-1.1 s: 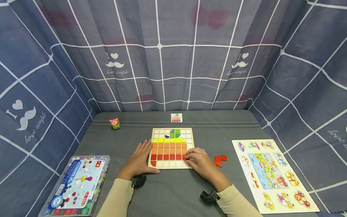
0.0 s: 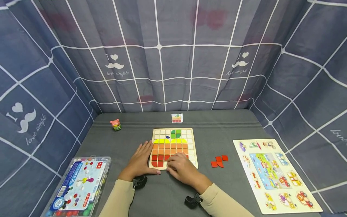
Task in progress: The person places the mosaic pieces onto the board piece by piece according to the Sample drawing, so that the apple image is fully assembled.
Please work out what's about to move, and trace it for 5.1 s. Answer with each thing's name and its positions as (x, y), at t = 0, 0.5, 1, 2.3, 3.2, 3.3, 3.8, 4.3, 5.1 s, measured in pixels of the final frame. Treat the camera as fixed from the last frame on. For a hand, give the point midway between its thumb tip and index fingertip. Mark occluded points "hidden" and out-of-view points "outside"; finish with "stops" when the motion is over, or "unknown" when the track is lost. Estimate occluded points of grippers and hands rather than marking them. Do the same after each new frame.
red square mosaic tile: (219, 159) (219, 159) (219, 159) (189, 158) (166, 164) stops
red square mosaic tile: (214, 165) (214, 165) (214, 165) (214, 165) (214, 165) (214, 165) (214, 164) (215, 164) (179, 164)
right hand: (165, 169) (205, 156) (219, 160) (188, 161) (165, 168) (165, 168) (189, 165) (211, 166) (177, 167)

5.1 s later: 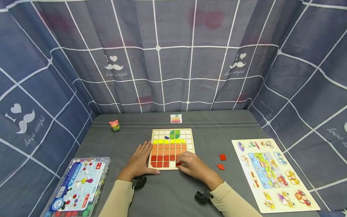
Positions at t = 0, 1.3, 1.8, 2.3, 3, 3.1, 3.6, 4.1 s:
red square mosaic tile: (223, 157) (223, 157) (218, 156) (182, 161) (179, 163) stops
red quarter-circle mosaic tile: (221, 167) (221, 167) (221, 167) (221, 167) (221, 167) (220, 166) (220, 164) (214, 163)
right hand: (176, 167) (220, 157) (217, 157) (182, 163) (186, 163) (200, 159) (218, 165) (211, 165)

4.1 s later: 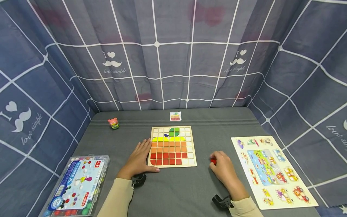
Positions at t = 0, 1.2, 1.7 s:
red quarter-circle mosaic tile: (214, 161) (184, 161) (184, 161)
right hand: (211, 163) (182, 166) (182, 165)

